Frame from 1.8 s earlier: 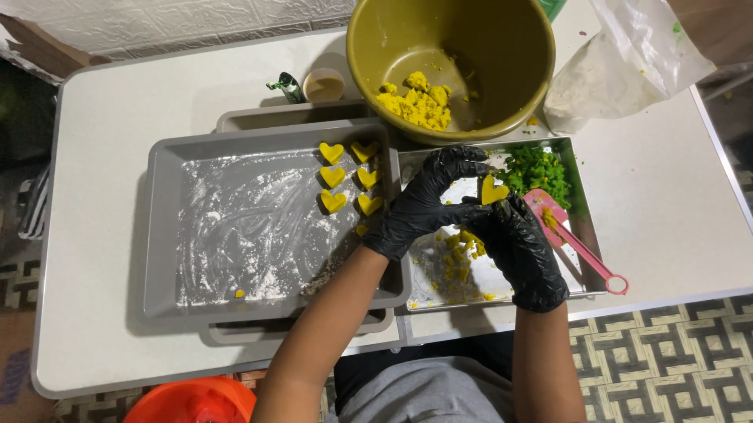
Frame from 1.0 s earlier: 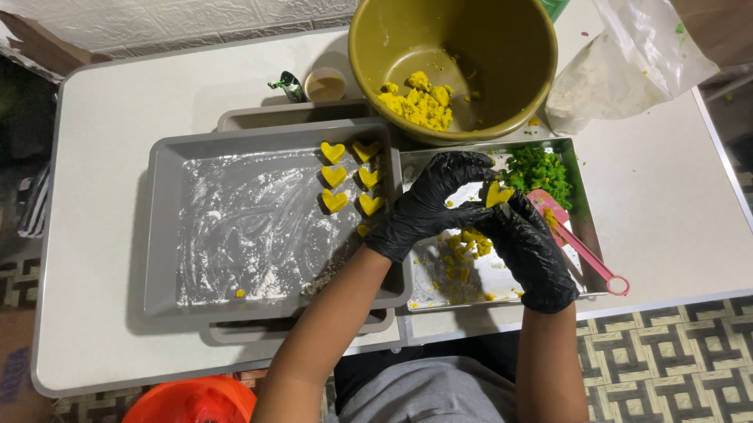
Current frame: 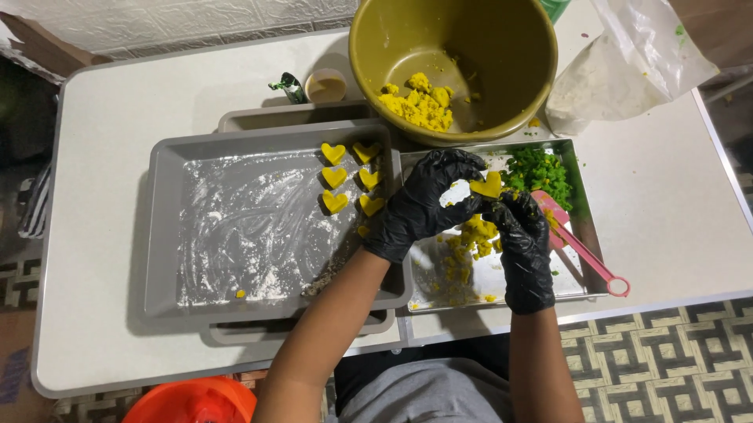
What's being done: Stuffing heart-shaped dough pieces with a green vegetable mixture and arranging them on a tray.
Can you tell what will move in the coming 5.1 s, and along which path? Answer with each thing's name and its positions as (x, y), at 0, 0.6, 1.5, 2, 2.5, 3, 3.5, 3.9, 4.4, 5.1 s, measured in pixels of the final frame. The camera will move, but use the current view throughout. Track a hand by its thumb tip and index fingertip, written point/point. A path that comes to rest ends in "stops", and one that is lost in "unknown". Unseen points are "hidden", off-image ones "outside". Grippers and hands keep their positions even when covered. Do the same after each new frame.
metal heart-shaped cutter: (487, 187) (499, 195) (499, 209) (500, 216) (493, 196) (493, 202) (494, 205) (495, 206) (497, 206) (492, 196)
yellow dough heart: (487, 186) (499, 195) (500, 209) (500, 217) (495, 196) (495, 202) (496, 205) (497, 206) (499, 206) (495, 196)
left hand: (482, 201)/(483, 176) (484, 200)/(486, 175) (495, 224)/(497, 181) (495, 224)/(502, 182) (488, 218)/(490, 175) (491, 221)/(494, 181) (494, 225)/(498, 181) (495, 227)/(499, 180) (494, 220)/(497, 169) (482, 215)/(482, 152)
right hand: (495, 208)/(509, 193) (509, 201)/(514, 191) (511, 188)/(482, 184) (507, 205)/(486, 197) (518, 212)/(515, 198) (516, 211)/(516, 199) (496, 205)/(500, 187) (463, 199)/(473, 179) (516, 179)/(496, 174) (518, 203)/(521, 202)

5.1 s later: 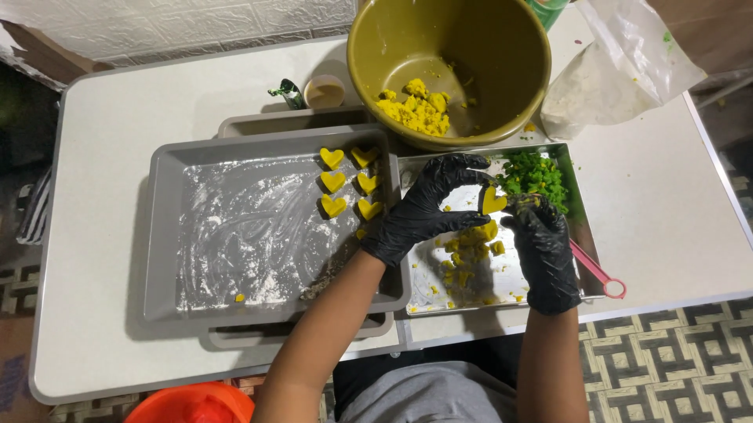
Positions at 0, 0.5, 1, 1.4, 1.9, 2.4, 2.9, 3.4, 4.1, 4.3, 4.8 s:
metal heart-shaped cutter: (489, 201) (486, 207) (489, 207) (495, 203) (495, 204) (495, 205) (494, 202) (489, 204) (489, 210) (486, 198) (344, 121)
yellow dough heart: (493, 201) (489, 207) (492, 207) (495, 200) hidden hidden hidden hidden (480, 206) (488, 200) (511, 204)
left hand: (480, 219)/(480, 158) (483, 224)/(486, 162) (489, 224)/(495, 180) (489, 216)/(493, 178) (501, 200)/(495, 171) (492, 213)/(495, 179) (489, 216)/(493, 180) (490, 216)/(495, 180) (501, 229)/(494, 160) (489, 217)/(490, 173) (369, 135)/(328, 85)
right hand: (516, 208)/(519, 207) (509, 212)/(508, 206) (493, 208)/(493, 187) (502, 207)/(503, 191) (493, 207)/(501, 189) (485, 203)/(498, 187) (485, 203)/(496, 187) (497, 202)/(496, 188) (516, 184)/(490, 190) (506, 188)/(491, 189) (506, 211)/(504, 192)

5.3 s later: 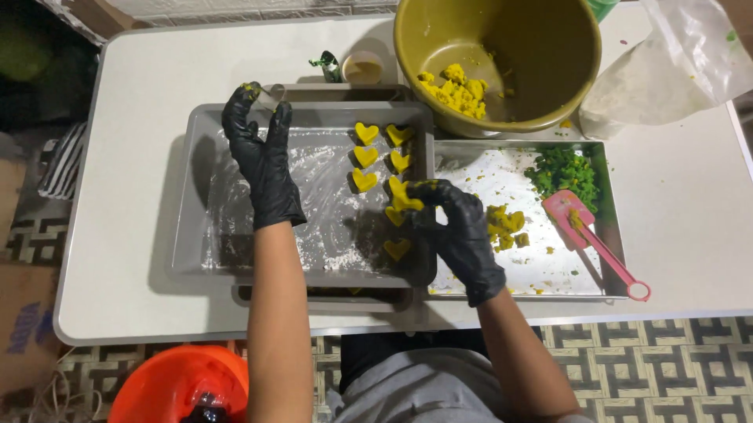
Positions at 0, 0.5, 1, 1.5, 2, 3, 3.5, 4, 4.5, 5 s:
metal heart-shaped cutter: (269, 99) (276, 103) (277, 105) (307, 107) (497, 164) (512, 164) (520, 167) stops
yellow dough heart: (404, 197) (359, 206) stops
lump of yellow dough scraps: (505, 226) (505, 226) (505, 226) (505, 226) (502, 225) (497, 224) (492, 230) (486, 236) (481, 242) (518, 222)
left hand: (285, 106)/(251, 90) (288, 110)/(257, 93) (288, 112)/(252, 95) (317, 116)/(286, 94) (494, 180)/(496, 141) (512, 182)/(509, 139) (516, 189)/(516, 142) (521, 181)/(519, 143) stops
right hand: (405, 216)/(410, 190) (360, 212)/(367, 196) (392, 200)/(395, 171) (514, 238)/(520, 196) (494, 214)/(499, 196) (464, 261)/(484, 207) (464, 249)/(476, 223) (488, 262)/(467, 235) (477, 256)/(474, 226) (518, 230)/(514, 201)

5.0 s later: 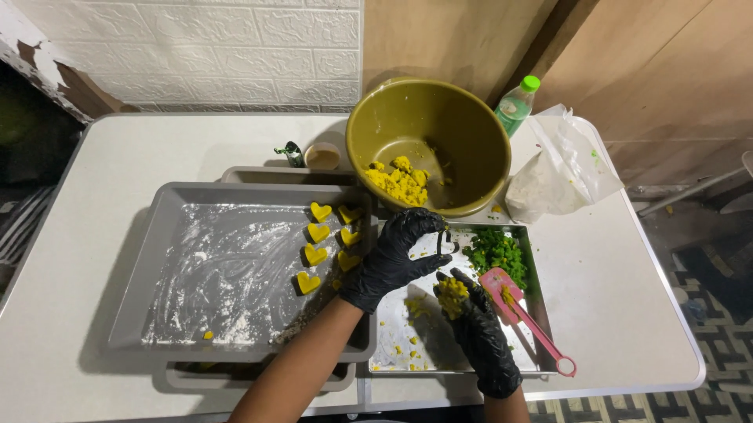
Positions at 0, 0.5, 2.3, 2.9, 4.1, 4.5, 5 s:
lump of yellow dough scraps: (452, 295) (459, 304) (473, 304) (455, 294) (483, 313) (452, 282) (484, 309)
right hand: (456, 302)/(454, 275) (464, 295)/(454, 281) (471, 296)/(472, 278) (464, 293)/(448, 280) (497, 279)/(486, 304) (464, 286)/(439, 272) (493, 280)/(481, 295)

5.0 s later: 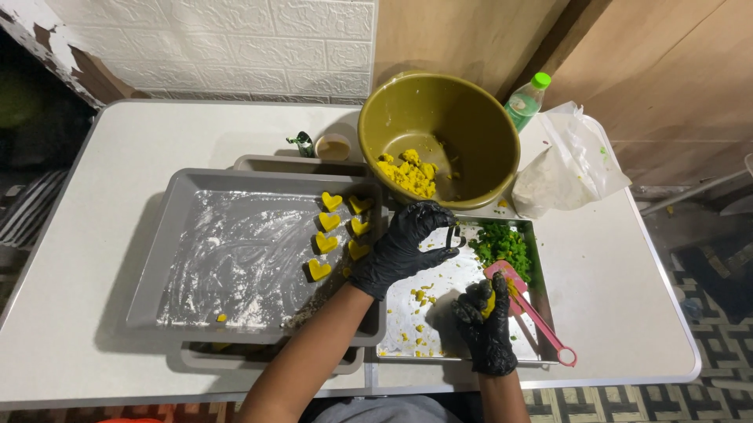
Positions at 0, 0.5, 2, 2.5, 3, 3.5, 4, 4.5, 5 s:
metal heart-shaped cutter: (455, 237) (456, 234) (455, 264) (466, 270) (461, 255) (460, 261) (466, 254) (467, 255) (472, 261)
lump of yellow dough scraps: (488, 303) (488, 278) (474, 267) (474, 268) (463, 254) (461, 261) (470, 254) (473, 255) (475, 261)
left hand: (455, 248)/(453, 221) (456, 248)/(453, 218) (468, 283)/(476, 247) (470, 285)/(476, 249) (463, 273)/(465, 234) (466, 275)/(469, 237) (468, 272)/(469, 233) (469, 273)/(471, 236) (471, 276)/(476, 239)
right hand: (499, 275)/(486, 289) (521, 271)/(497, 255) (466, 261)/(470, 252) (482, 259)/(490, 250) (479, 279)/(476, 270) (445, 267)/(478, 254) (491, 259)/(501, 251) (474, 253)/(485, 242) (471, 259)/(474, 247)

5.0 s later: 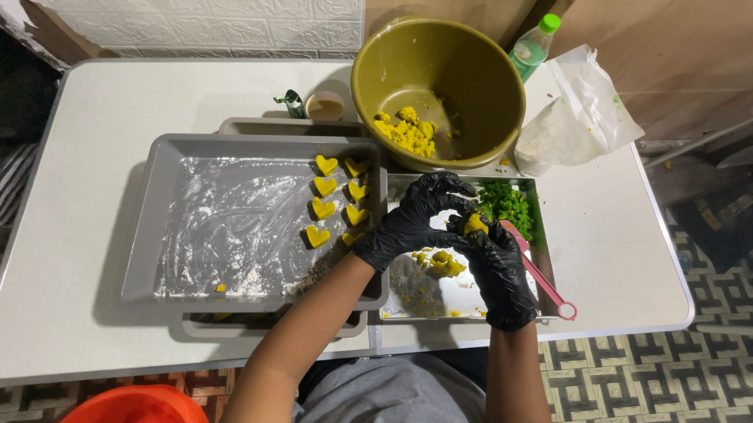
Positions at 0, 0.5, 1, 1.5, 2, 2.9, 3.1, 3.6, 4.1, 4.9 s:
lump of yellow dough scraps: (474, 224) (471, 232) (470, 231) (467, 220) (463, 216) (467, 220) (468, 220) (464, 213) (468, 225) (471, 218)
left hand: (470, 240)/(475, 202) (474, 247)/(479, 210) (471, 245)/(475, 207) (461, 234)/(464, 184) (461, 237)/(462, 202) (465, 238)/(469, 198) (467, 237)/(470, 199) (462, 233)/(461, 197) (470, 242)/(472, 204) (465, 234)/(467, 193)
right hand: (470, 222)/(472, 210) (463, 221)/(464, 213) (450, 240)/(456, 220) (475, 235)/(471, 231) (463, 233)/(474, 211) (470, 233)/(477, 220) (468, 234)/(478, 222) (476, 243)/(488, 224) (461, 229)/(480, 216) (485, 250)/(488, 236)

